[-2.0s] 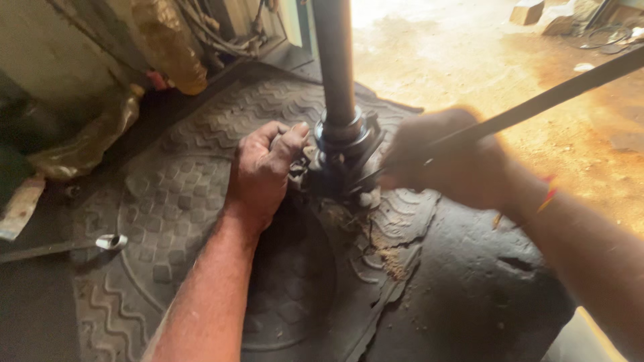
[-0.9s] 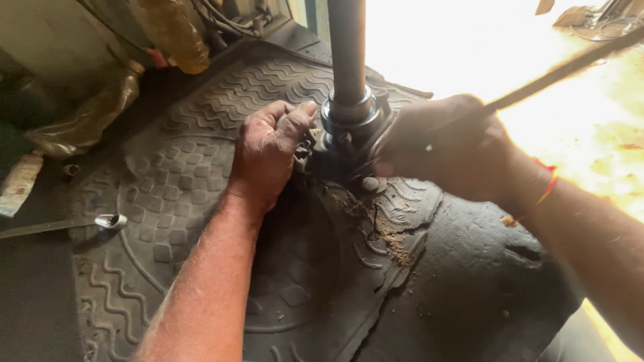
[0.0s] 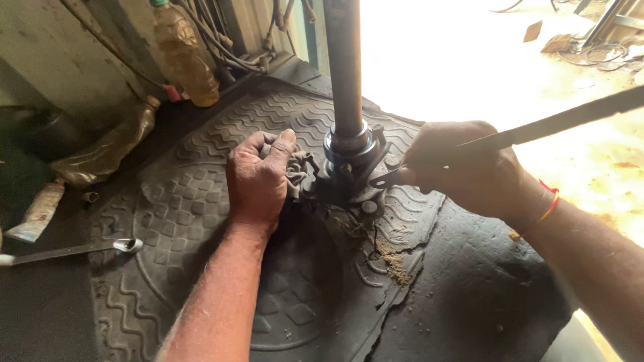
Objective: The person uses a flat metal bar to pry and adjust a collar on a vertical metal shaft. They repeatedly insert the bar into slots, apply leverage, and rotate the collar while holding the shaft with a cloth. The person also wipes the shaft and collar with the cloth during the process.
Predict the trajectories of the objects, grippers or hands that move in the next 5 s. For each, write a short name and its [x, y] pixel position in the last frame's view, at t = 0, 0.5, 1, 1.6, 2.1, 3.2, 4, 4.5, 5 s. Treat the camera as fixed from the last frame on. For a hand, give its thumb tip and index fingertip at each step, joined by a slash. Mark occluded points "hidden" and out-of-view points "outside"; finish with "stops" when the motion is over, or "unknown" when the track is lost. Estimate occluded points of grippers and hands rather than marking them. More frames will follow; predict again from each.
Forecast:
flat metal bar: [518, 136] [519, 99] [543, 98] [546, 111] [540, 91] [541, 86] [542, 88] [546, 90] [560, 88]
right hand: [399, 173]/[408, 170] [409, 176]/[412, 182] [415, 156]/[413, 156] [408, 142]/[410, 133] [408, 150]/[401, 148] [404, 158]/[398, 158] [404, 146]/[395, 147] [421, 122]/[414, 128] [405, 141]/[404, 143]

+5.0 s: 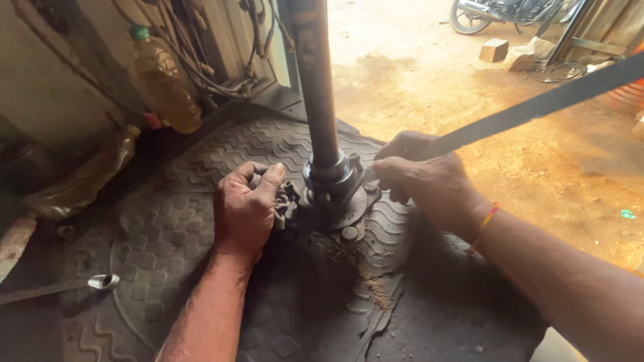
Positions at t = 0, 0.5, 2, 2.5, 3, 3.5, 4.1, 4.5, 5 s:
flat metal bar: [513, 117] [490, 122] [456, 107] [463, 111] [468, 111] [463, 113] [461, 118] [460, 118] [472, 125]
left hand: [279, 164]/[281, 186] [283, 178]/[288, 193] [277, 177]/[282, 190] stops
right hand: [379, 166]/[378, 168] [384, 174]/[384, 177] [370, 172]/[364, 170] [368, 167]/[360, 163] [366, 173]/[358, 169] [368, 174]/[362, 170] [367, 187]/[373, 178] [367, 181]/[375, 179] [360, 200]/[372, 190]

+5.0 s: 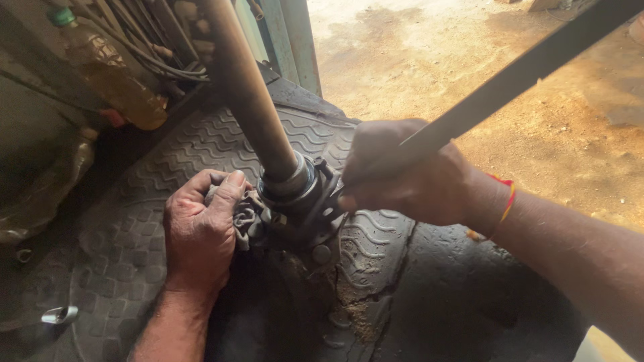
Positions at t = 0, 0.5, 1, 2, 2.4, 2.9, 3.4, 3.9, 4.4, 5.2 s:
flat metal bar: [488, 97] [538, 75] [640, 94] outside [610, 96] [611, 96] [636, 99] [600, 104] [591, 97] [510, 250]
grey cloth rag: [251, 219] [238, 217] [209, 127] [253, 20] [275, 80] [268, 197] [265, 216] [264, 226] [249, 208] [253, 224]
metal shaft with collar and hub: [260, 121] [260, 121] [240, 97] [245, 92] [250, 114] [261, 125] [227, 114] [231, 110] [243, 107] [254, 109]
left hand: [237, 177]/[246, 190] [208, 170]/[221, 183] outside outside outside outside [341, 232]/[254, 179] [351, 245]/[246, 170] [324, 224]/[304, 189] [309, 225]/[271, 166]
right hand: [339, 206]/[355, 192] [390, 115]/[394, 120] [360, 111]/[365, 119] [353, 116]/[360, 118] [351, 123]/[356, 131] [355, 121]/[360, 128] [352, 127]/[355, 133] [354, 131]/[357, 137] [350, 126]/[356, 132] [344, 166]/[323, 157]

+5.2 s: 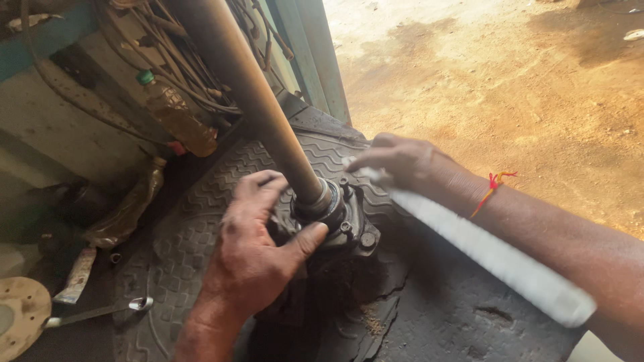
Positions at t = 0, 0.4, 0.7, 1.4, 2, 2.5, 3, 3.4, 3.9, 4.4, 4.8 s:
flat metal bar: [473, 243] [433, 269] stops
grey cloth rag: [281, 227] [280, 217] [280, 226] [288, 227] [283, 226] [283, 222] [255, 215] [263, 211] [476, 117] [342, 197] [348, 201]
metal shaft with collar and hub: [280, 139] [278, 141] [283, 141] [291, 143] [290, 147] [294, 142] [276, 148] [276, 148] [276, 148] [275, 140] [278, 144]
left hand: [323, 228]/[293, 182] [341, 223]/[292, 187] [327, 231]/[290, 177] [342, 230]/[296, 179] [333, 226]/[287, 173] [316, 215]/[288, 176] [277, 202]/[232, 163] [264, 182]/[243, 151] [305, 182]/[272, 168] [335, 219]/[297, 173] [335, 217]/[310, 179]
right hand: [359, 179]/[340, 171] [366, 158]/[346, 156] [353, 193]/[323, 138] [367, 146]/[323, 174] [391, 134]/[342, 143] [384, 122]/[356, 152] [338, 286]/[332, 221] [356, 265]/[331, 212] [416, 132]/[401, 144] [355, 175]/[342, 187] [339, 177]/[335, 186]

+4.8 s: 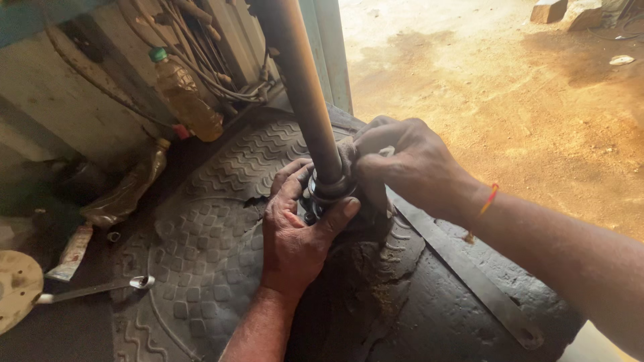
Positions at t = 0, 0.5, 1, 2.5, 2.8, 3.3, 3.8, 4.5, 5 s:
grey cloth rag: [368, 191] [363, 187] [358, 171] [389, 162] [372, 190] [350, 160] [369, 179] [278, 180] [174, 163]
left hand: [358, 204]/[333, 167] [358, 204]/[329, 166] [358, 210]/[337, 166] [350, 207]/[305, 172] [351, 205]/[317, 175] [358, 208]/[316, 170] [353, 204]/[314, 167] [350, 207]/[333, 173] [225, 184]/[189, 172]
right hand: [361, 166]/[356, 176] [359, 160]/[373, 181] [366, 200]/[353, 196] [383, 129]/[369, 135] [358, 168]/[350, 165] [345, 115]/[321, 109] [368, 134]/[355, 152] [318, 163]/[312, 150] [366, 143]/[342, 135]

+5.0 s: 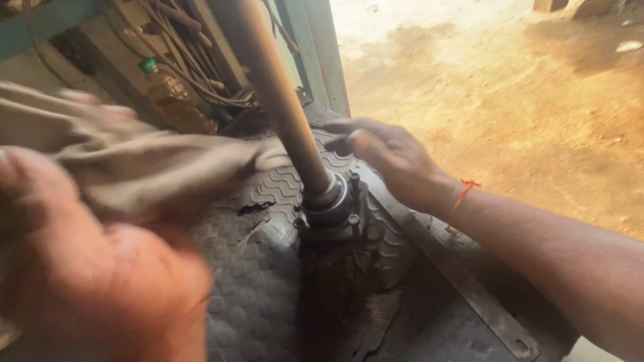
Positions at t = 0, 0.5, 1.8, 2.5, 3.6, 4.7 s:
grey cloth rag: [151, 166] [298, 239] [291, 221] [282, 220] [280, 215] [281, 210]
metal shaft with collar and hub: [297, 136] [288, 130] [288, 124] [294, 131] [305, 135] [310, 135]
left hand: [205, 187]/[168, 175] [346, 237]/[313, 178] [326, 229]/[329, 217] [313, 218]/[318, 184] [313, 216]/[318, 194] [315, 227]/[317, 201]
right hand: [350, 142]/[327, 133] [327, 159]/[307, 161] [342, 177]/[313, 160] [332, 221]/[314, 155] [340, 214]/[301, 158] [344, 224]/[304, 142]

